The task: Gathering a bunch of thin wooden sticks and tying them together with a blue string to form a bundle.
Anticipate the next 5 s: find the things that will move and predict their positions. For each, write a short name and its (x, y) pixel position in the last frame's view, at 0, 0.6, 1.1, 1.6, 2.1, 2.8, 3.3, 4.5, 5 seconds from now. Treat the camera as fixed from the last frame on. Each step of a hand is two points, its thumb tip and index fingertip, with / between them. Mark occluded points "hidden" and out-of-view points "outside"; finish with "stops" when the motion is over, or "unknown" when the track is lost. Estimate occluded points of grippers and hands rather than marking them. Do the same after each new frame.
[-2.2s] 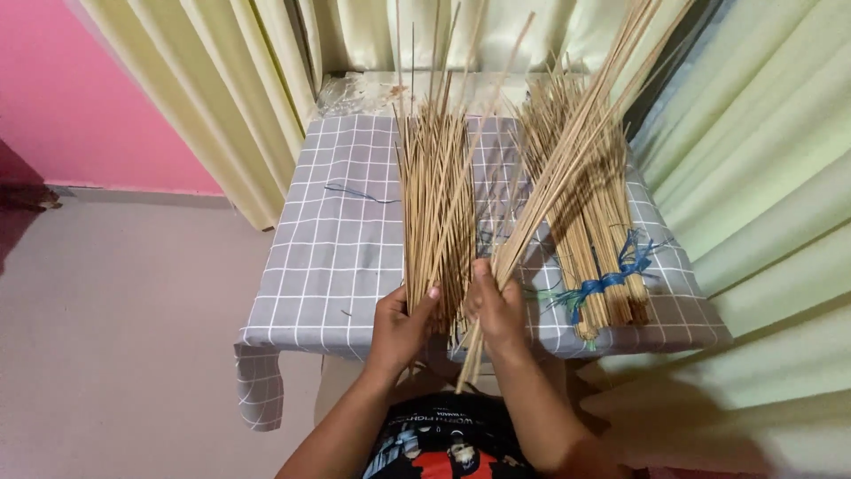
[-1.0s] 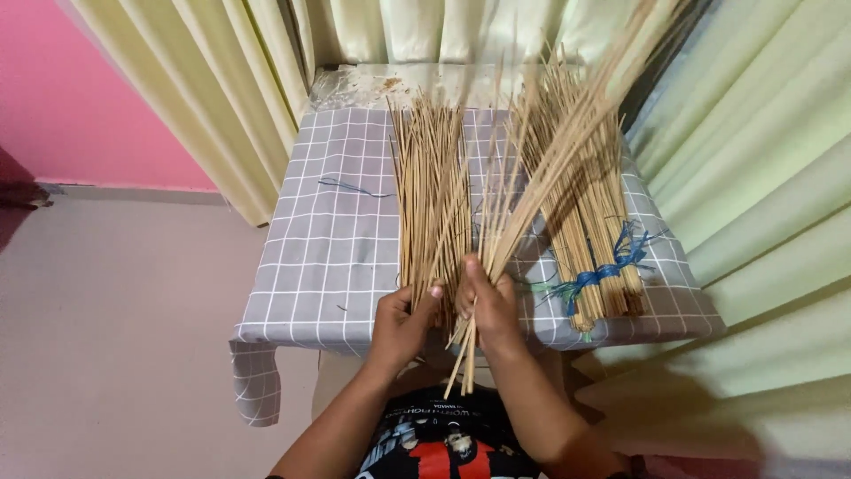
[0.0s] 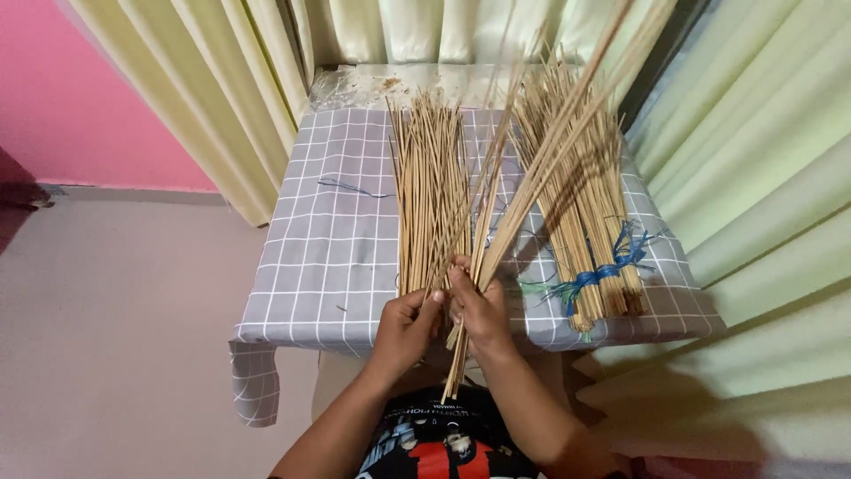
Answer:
long bunch of thin wooden sticks: (529, 184) (537, 186) (517, 183) (532, 182) (541, 177) (617, 178) (633, 153) (587, 140) (461, 170)
left hand: (441, 292)/(449, 323) (436, 286)/(440, 323) (440, 292)/(440, 328) (434, 287)/(440, 324) (443, 300)/(448, 332) (487, 358)/(460, 341) (406, 271)/(398, 271) (365, 244)/(373, 244) (420, 266)/(432, 257)
right hand: (454, 268)/(450, 270) (474, 260)/(461, 269) (453, 271)/(451, 277) (462, 265)/(458, 280) (463, 260)/(451, 273) (512, 265)/(511, 306) (547, 220)/(553, 249) (519, 247)/(513, 277) (423, 288)/(419, 301)

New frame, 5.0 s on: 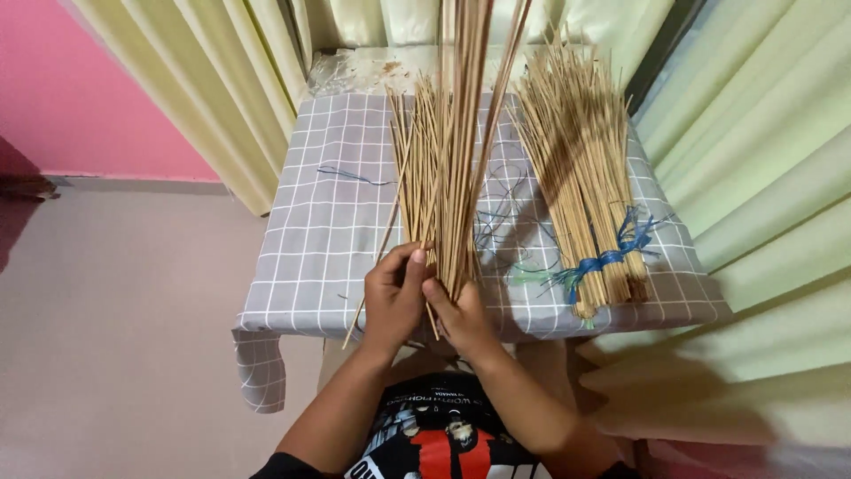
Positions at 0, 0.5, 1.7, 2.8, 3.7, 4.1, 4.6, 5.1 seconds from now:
long bunch of thin wooden sticks: (460, 153) (489, 169) (554, 135) (655, 185) (573, 147) (623, 173) (552, 141) (578, 159)
left hand: (419, 252)/(430, 243) (384, 246)/(398, 238) (357, 282)/(358, 277) (407, 267)/(404, 266) (369, 263)/(369, 259) (468, 310)/(468, 294) (431, 259)/(430, 256) (467, 304)/(473, 291)
right hand: (422, 274)/(418, 287) (449, 290)/(446, 276) (499, 254)/(500, 292) (547, 223)/(526, 233) (504, 244)/(497, 261) (509, 243)/(497, 247) (499, 245)/(498, 276) (479, 258)/(474, 265)

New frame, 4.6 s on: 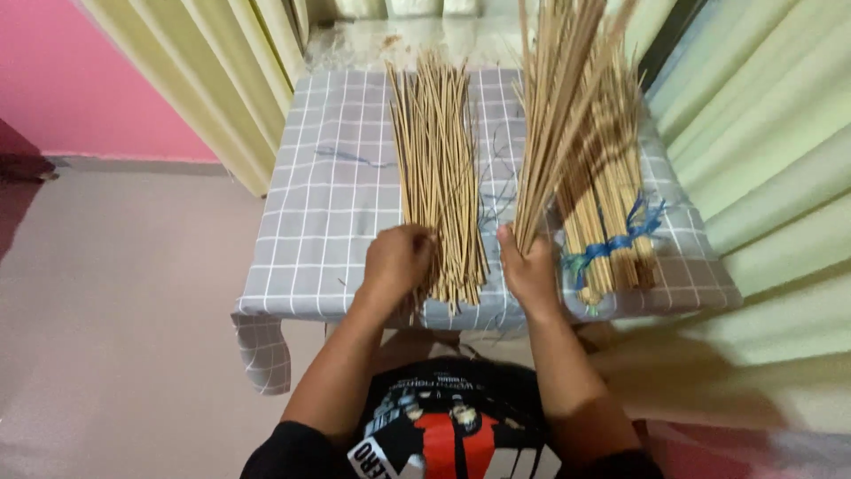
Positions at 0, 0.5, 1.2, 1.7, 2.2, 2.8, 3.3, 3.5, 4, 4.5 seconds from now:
long bunch of thin wooden sticks: (558, 120) (586, 139) (547, 127) (603, 124) (549, 146) (557, 139) (572, 139) (641, 167) (696, 176) (459, 136)
left hand: (431, 244)/(431, 241) (468, 291)/(474, 277) (410, 234)/(406, 229) (387, 244)/(386, 221) (429, 259)/(422, 231) (458, 279)/(458, 253) (473, 292)/(479, 279) (479, 293)/(469, 288) (425, 299)/(400, 309) (438, 318)/(411, 288)
right hand: (502, 230)/(501, 261) (481, 243)/(476, 250) (501, 232)/(498, 249) (514, 230)/(505, 244) (455, 277)/(451, 282) (476, 263)/(466, 254) (471, 269)/(466, 276) (476, 268)/(463, 268) (567, 229)/(562, 247) (480, 278)/(487, 296)

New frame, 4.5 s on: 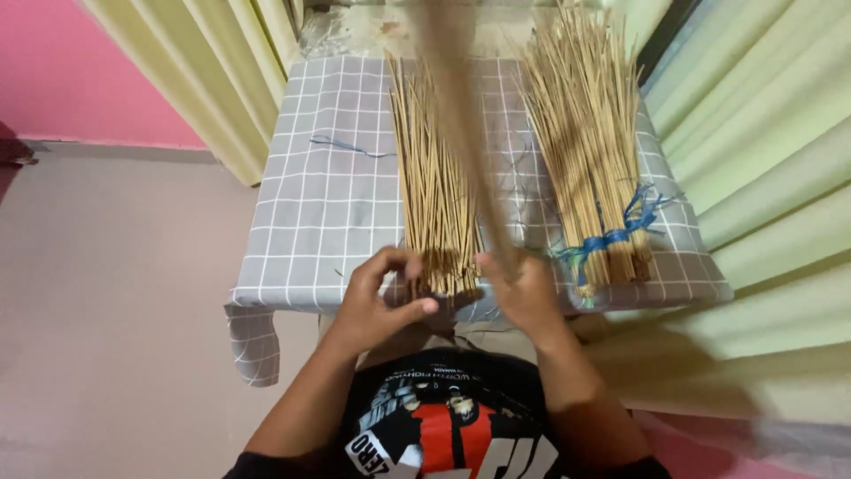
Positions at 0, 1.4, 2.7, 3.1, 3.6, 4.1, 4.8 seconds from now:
long bunch of thin wooden sticks: (463, 126) (591, 126) (568, 113) (569, 113) (570, 120) (568, 110) (494, 101)
small handful of thin wooden sticks: hidden hidden (392, 127) (389, 111) (384, 133) (366, 140) (418, 143)
left hand: (439, 309)/(412, 279) (466, 203)/(429, 199) (383, 196)/(373, 195) (385, 174)/(375, 181) (376, 191)/(373, 204) (360, 200)/(368, 214) (418, 198)/(435, 211)
right hand: (480, 270)/(486, 288) (530, 210)/(529, 240) (515, 216)/(519, 245) (514, 224)/(520, 251) (517, 222)/(518, 241) (513, 225)/(508, 239) (432, 222)/(433, 223)

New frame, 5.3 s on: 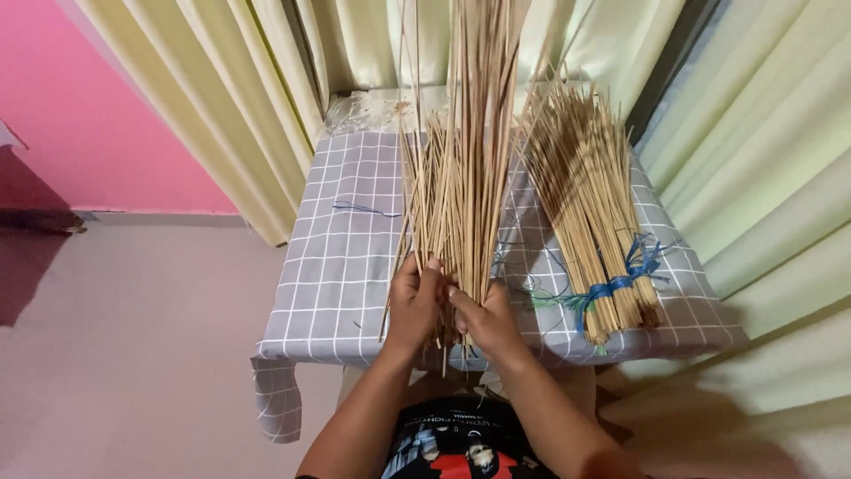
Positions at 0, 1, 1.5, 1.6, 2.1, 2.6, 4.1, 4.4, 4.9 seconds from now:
long bunch of thin wooden sticks: (479, 173) (578, 172) (595, 173) (580, 178) (575, 181) (573, 182) (664, 224) (697, 211) (465, 192)
small handful of thin wooden sticks: (425, 200) (456, 215) (452, 223) (466, 227) (461, 230) (473, 224) hidden hidden hidden
left hand: (433, 258)/(446, 265) (454, 284)/(462, 287) (445, 285)/(454, 303) (455, 293)/(464, 307) (452, 294)/(457, 320) (451, 297)/(456, 322) (502, 365)/(498, 362) (448, 336)/(448, 325) (446, 316)/(432, 271)
right hand: (449, 289)/(443, 289) (494, 253)/(490, 251) (497, 252)/(484, 284) (487, 254)/(477, 279) (488, 260)/(478, 255) (490, 262)/(486, 258) (554, 283)/(547, 319) (602, 237)/(610, 262) (469, 323)/(481, 330)

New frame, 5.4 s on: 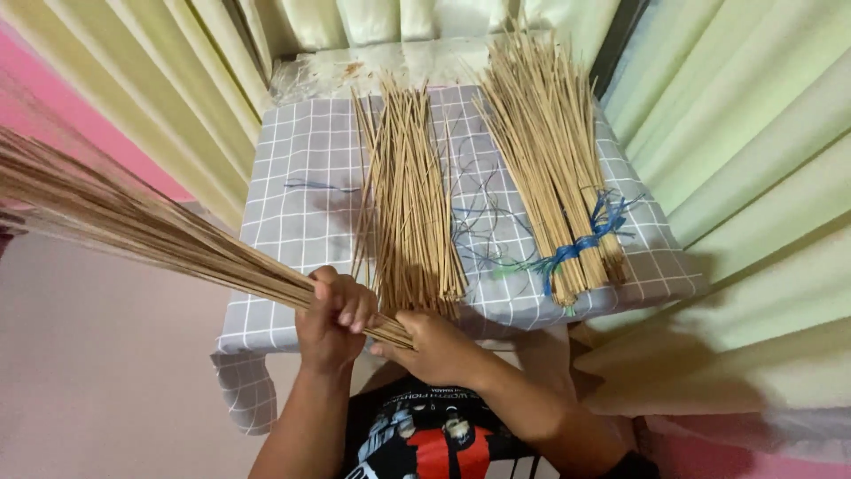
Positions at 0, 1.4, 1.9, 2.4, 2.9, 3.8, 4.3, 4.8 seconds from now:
long bunch of thin wooden sticks: (186, 246) (174, 326) (195, 334) (213, 329) (198, 352) (196, 356) (200, 343) (209, 256)
left hand: (320, 279)/(336, 307) (357, 329)/(353, 346) (360, 340)/(357, 371) (411, 363)/(432, 319) (321, 303)/(317, 303) (313, 301)/(305, 297) (315, 284)/(305, 280) (328, 212)/(317, 211)
right hand: (378, 359)/(397, 353) (382, 365)/(416, 361) (377, 395)/(368, 378) (418, 325)/(426, 320) (484, 212)/(484, 198) unknown

